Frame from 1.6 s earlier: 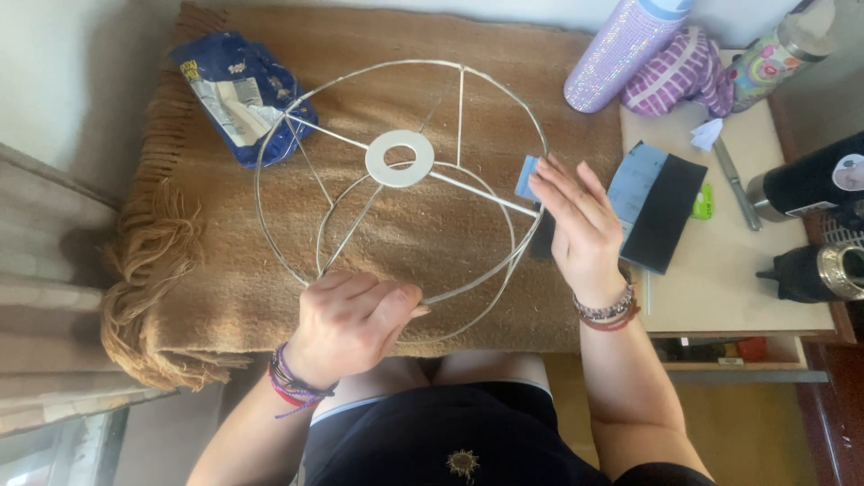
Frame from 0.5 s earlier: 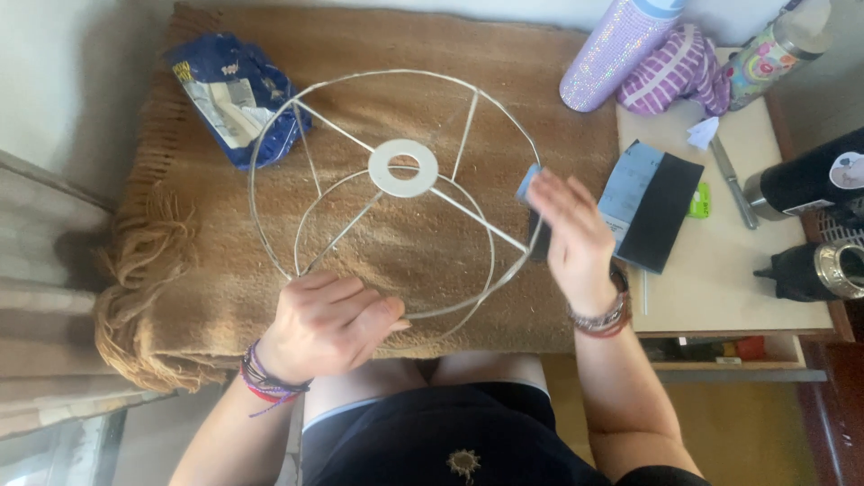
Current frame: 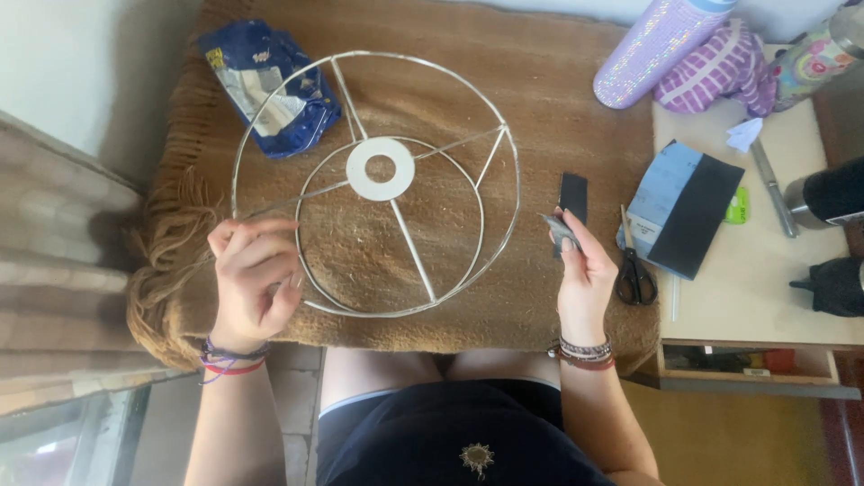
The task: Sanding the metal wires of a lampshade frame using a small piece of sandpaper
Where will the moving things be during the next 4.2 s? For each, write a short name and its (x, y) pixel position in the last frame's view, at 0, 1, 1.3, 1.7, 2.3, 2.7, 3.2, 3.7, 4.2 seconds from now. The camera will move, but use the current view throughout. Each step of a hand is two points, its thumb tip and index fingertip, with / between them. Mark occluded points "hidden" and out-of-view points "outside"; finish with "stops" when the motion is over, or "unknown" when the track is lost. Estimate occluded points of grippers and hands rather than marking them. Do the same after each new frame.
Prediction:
small folded blue-backed sandpaper piece: (562, 232) (520, 260) (518, 264) (520, 264) (535, 267) (545, 275) (501, 286) (482, 295) (496, 294)
left hand: (302, 276)/(298, 287) (322, 242)/(270, 180) (223, 235)/(218, 211) (305, 266)/(361, 262) (328, 276)/(364, 249) (314, 293)/(306, 326) (424, 318)/(416, 311) (431, 315)/(413, 312) (430, 319)/(409, 324)
right hand: (566, 242)/(566, 215) (520, 253)/(521, 236) (514, 258)/(516, 242) (515, 257)/(522, 252) (534, 261)/(539, 259) (541, 278)/(547, 272) (497, 280)/(488, 270) (474, 304)/(458, 297) (487, 298)/(475, 295)

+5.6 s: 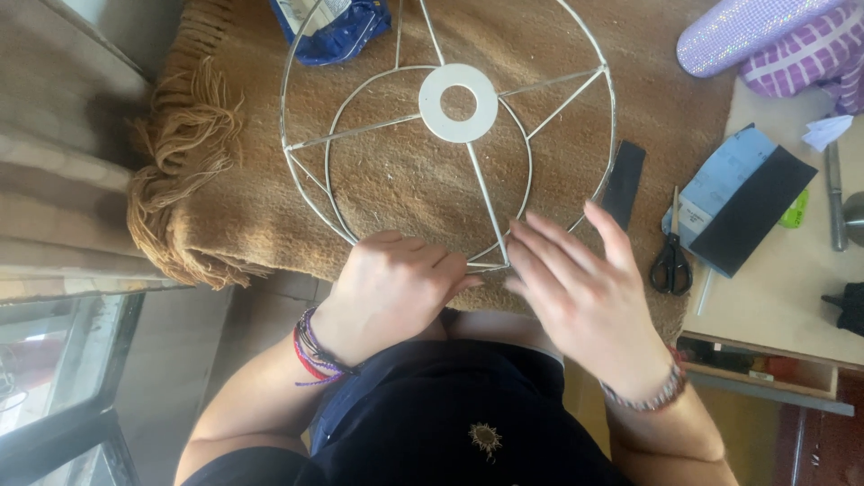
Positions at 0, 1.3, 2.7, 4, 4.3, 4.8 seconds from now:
white wire lampshade frame: (452, 121) (453, 124) (454, 122) (453, 125) (453, 119) (451, 102)
small folded blue-backed sandpaper piece: (529, 262) hidden (537, 242) (540, 258) (656, 187) (558, 231)
left hand: (483, 282)/(444, 284) (483, 280)/(441, 285) (478, 276)/(455, 271) (477, 276)/(445, 276) (474, 278)/(426, 278) (362, 198)/(283, 135)
right hand: (507, 277)/(509, 247) (508, 282)/(509, 247) (547, 244)/(532, 226) (553, 249)/(539, 233) (669, 199)/(647, 178) (562, 239)/(549, 219)

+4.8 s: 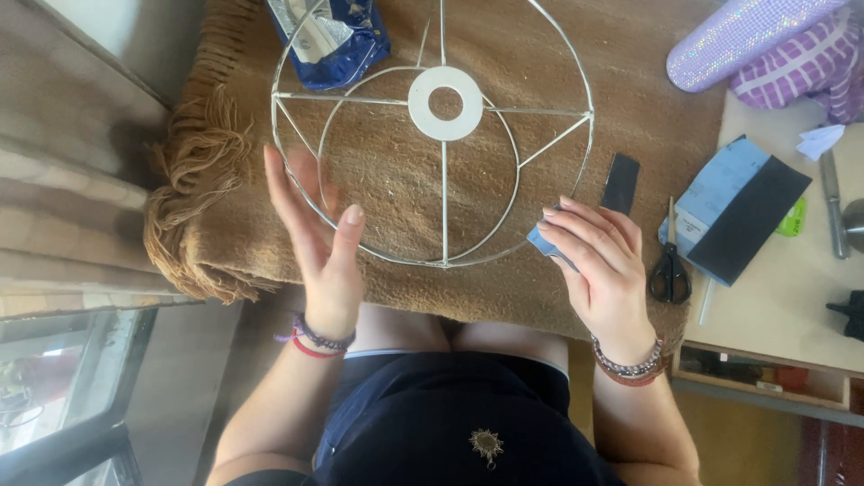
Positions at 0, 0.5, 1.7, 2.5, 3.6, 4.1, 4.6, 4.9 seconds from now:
white wire lampshade frame: (440, 121) (482, 138) (516, 153) (476, 129) (450, 97) (447, 94) (448, 90) (452, 88)
small folded blue-backed sandpaper piece: (547, 240) (578, 285) hidden hidden hidden hidden hidden hidden
left hand: (358, 212)/(284, 155) (488, 258)/(512, 241) (478, 251)/(492, 251) (438, 235)/(458, 240) (421, 212)/(442, 221) (419, 208)/(440, 218) (423, 205)/(443, 216) (428, 204)/(447, 214)
right hand: (550, 247)/(538, 229) (562, 271)/(557, 261) (504, 273)/(492, 254) (491, 267)/(479, 241) (457, 257)/(440, 228) (496, 242)/(473, 212) (472, 248)/(448, 218) (480, 242)/(459, 211)

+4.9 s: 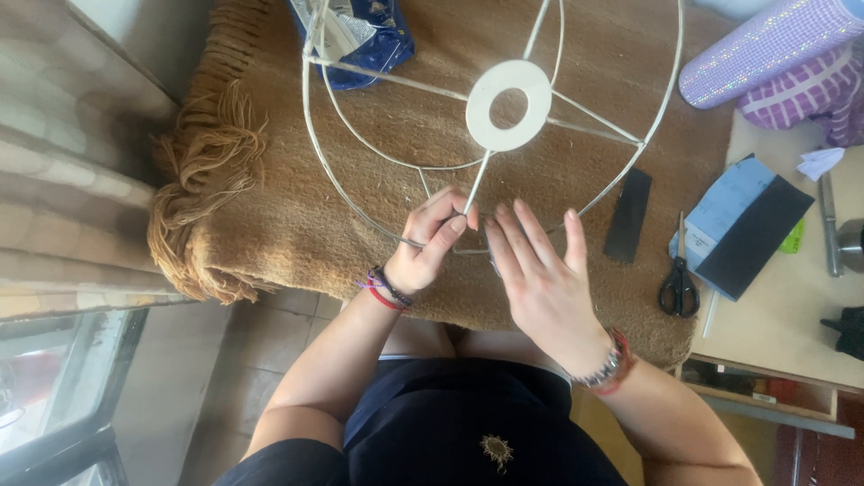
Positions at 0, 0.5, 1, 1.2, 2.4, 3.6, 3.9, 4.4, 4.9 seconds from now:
white wire lampshade frame: (494, 100) (486, 97) (471, 88) (496, 103) (509, 115) (523, 83) (532, 123) stops
small folded blue-backed sandpaper piece: hidden (501, 265) (614, 258) (560, 296) (534, 280) (649, 212) (660, 258) (624, 252) (542, 260)
left hand: (463, 216)/(479, 227) (457, 210)/(473, 224) (443, 219)/(460, 230) (465, 247)/(480, 252) (491, 242)/(505, 251) (486, 210)/(501, 219) (448, 190)/(468, 199) (502, 271)/(475, 223) (507, 269)/(483, 240)
right hand: (510, 256)/(489, 223) (493, 260)/(488, 224) (609, 275)/(602, 250) (566, 286)/(560, 281) (546, 281)/(527, 278) (639, 234)/(636, 212) (676, 270)/(663, 248) (626, 253)/(611, 240) (548, 241)/(557, 257)

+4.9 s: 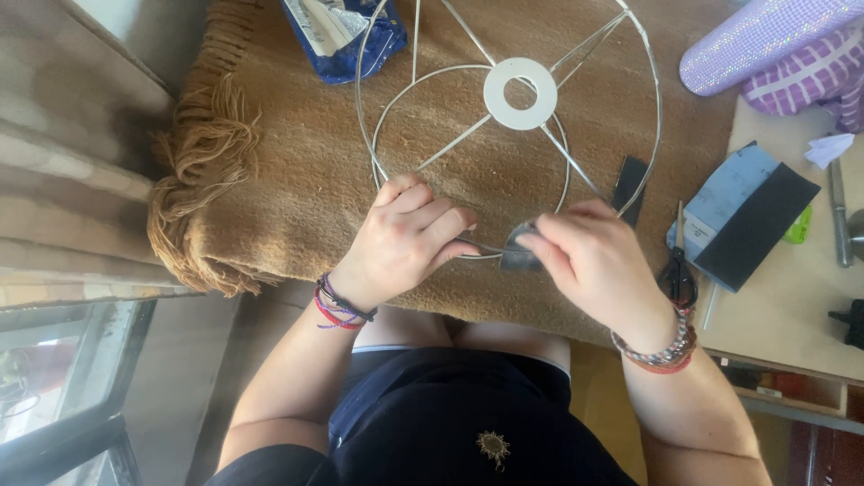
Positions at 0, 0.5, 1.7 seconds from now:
white wire lampshade frame: (510, 113) (513, 92) (517, 297)
small folded blue-backed sandpaper piece: (524, 247) (538, 234) (631, 176)
left hand: (485, 255)/(464, 226) (496, 224)/(468, 204) (478, 129)/(515, 130)
right hand: (529, 228)/(539, 244) (544, 208)/(526, 210) (616, 180)/(608, 161)

